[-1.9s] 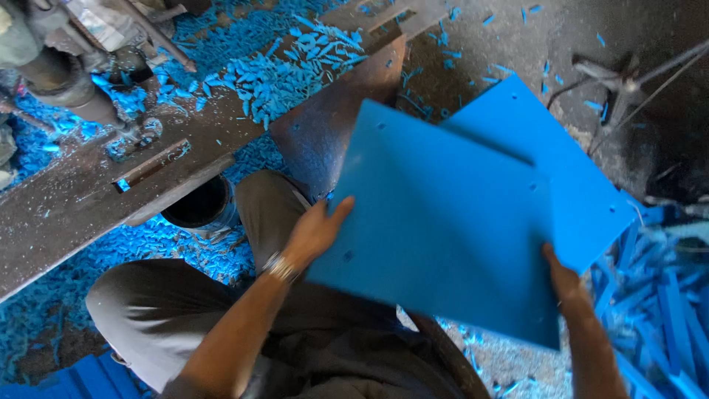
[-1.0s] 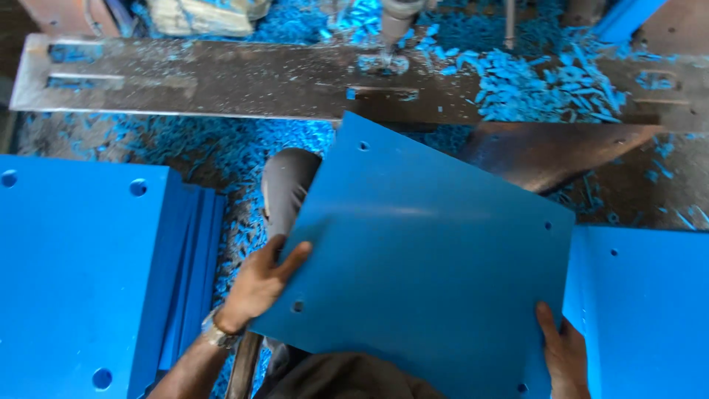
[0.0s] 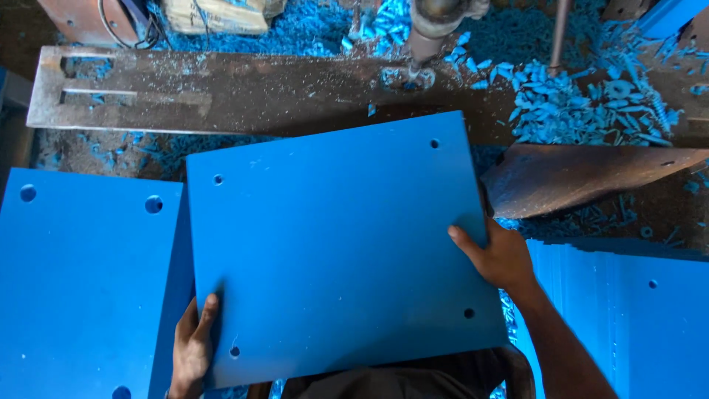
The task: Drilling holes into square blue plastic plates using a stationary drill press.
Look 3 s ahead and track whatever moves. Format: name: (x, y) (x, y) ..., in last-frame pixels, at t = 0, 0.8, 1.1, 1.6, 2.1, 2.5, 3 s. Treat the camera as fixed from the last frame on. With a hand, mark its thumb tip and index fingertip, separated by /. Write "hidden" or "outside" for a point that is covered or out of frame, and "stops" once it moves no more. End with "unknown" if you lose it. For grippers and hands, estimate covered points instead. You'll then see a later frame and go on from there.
blue plastic plate with corner holes: (339, 246) (323, 241) (317, 246) (326, 222) (335, 190) (331, 188) (338, 191)
drill press feed handle: (559, 33) (559, 33) (548, 19) (536, 3) (536, 5) outside outside
left hand: (211, 296)/(218, 304) (348, 350)/(357, 301) (348, 326)/(375, 298) (354, 303)/(390, 270) (352, 268)/(399, 232) (353, 270)/(394, 231) (406, 167)/(367, 111)

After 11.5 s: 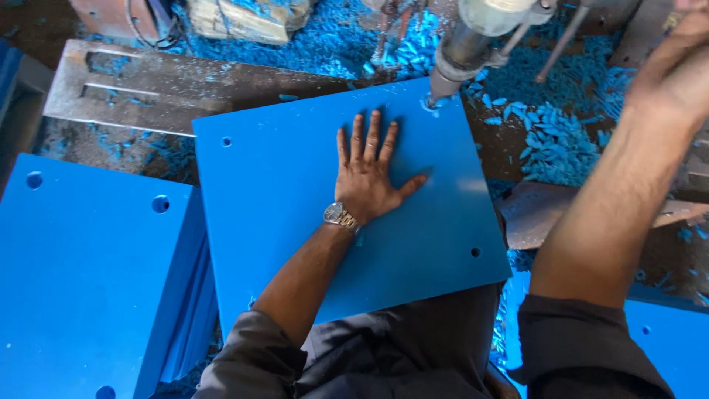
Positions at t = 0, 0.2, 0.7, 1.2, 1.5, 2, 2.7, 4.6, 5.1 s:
blue plastic plate with corner holes: (348, 202) (348, 200) (347, 200) (344, 200) (344, 202) (344, 201) (346, 200) (348, 202) (351, 235)
drill press feed handle: (626, 22) (621, 21) (622, 24) (616, 30) (617, 30) (619, 27) (612, 22) (600, 21) (651, 55)
left hand: (423, 180)/(393, 122) (422, 179)/(393, 121) (422, 180)/(393, 121) (422, 179)/(393, 121) (423, 181)/(393, 122) (422, 182)/(394, 122) (423, 179)/(393, 121) (422, 181)/(391, 126) (432, 228)/(409, 165)
right hand: outside/(703, 13) outside/(694, 15) outside/(692, 40) outside/(681, 53) outside/(677, 63) outside/(670, 65) (705, 61)/(659, 67) outside (486, 159)/(486, 144)

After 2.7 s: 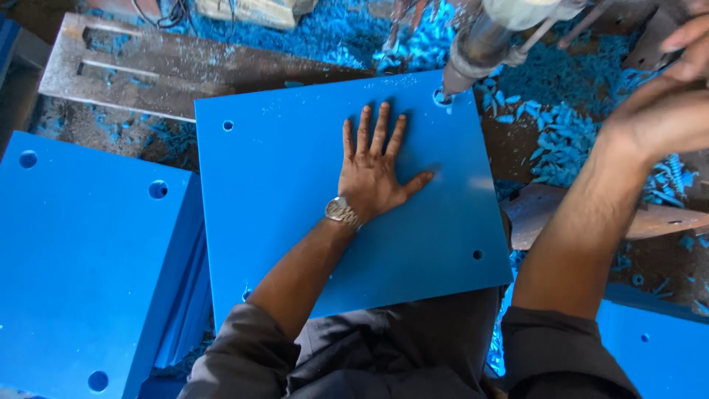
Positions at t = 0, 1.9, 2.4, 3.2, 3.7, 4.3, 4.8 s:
blue plastic plate with corner holes: (349, 195) (351, 197) (353, 231) (354, 245) (354, 244) (366, 235) (357, 244)
drill press feed handle: (642, 20) (630, 19) (684, 59) stops
left hand: (430, 177)/(401, 115) (428, 179)/(399, 120) (437, 228)/(416, 162) (443, 256)/(430, 190) (448, 253)/(435, 188) (403, 346)/(416, 305) (292, 355)/(289, 302)
right hand: outside/(685, 70) outside (495, 159)/(496, 143) (467, 174)/(466, 175) (584, 202)/(598, 205) (470, 224)/(481, 197) (458, 217)/(471, 189)

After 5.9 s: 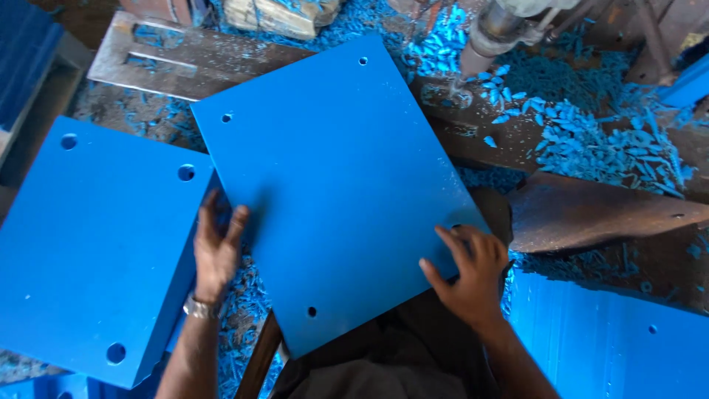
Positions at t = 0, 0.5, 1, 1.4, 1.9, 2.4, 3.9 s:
blue plastic plate with corner holes: (338, 183) (343, 184) (341, 188) (346, 193) (358, 193) (398, 192) (388, 198)
drill press feed handle: (654, 42) (654, 42) (592, 26) (604, 12) (606, 10) (603, 19) (597, 24)
left hand: (246, 213)/(217, 190) (283, 234)/(237, 203) (279, 236)/(232, 209) (280, 238)/(232, 206) (291, 248)/(246, 209) (320, 218)/(287, 178) (306, 226)/(269, 197)
right hand: (424, 263)/(439, 229) (587, 143)/(597, 133) outside (585, 23)/(573, 29) (584, 17)/(573, 23) (583, 21)/(572, 29) (585, 24)/(574, 23)

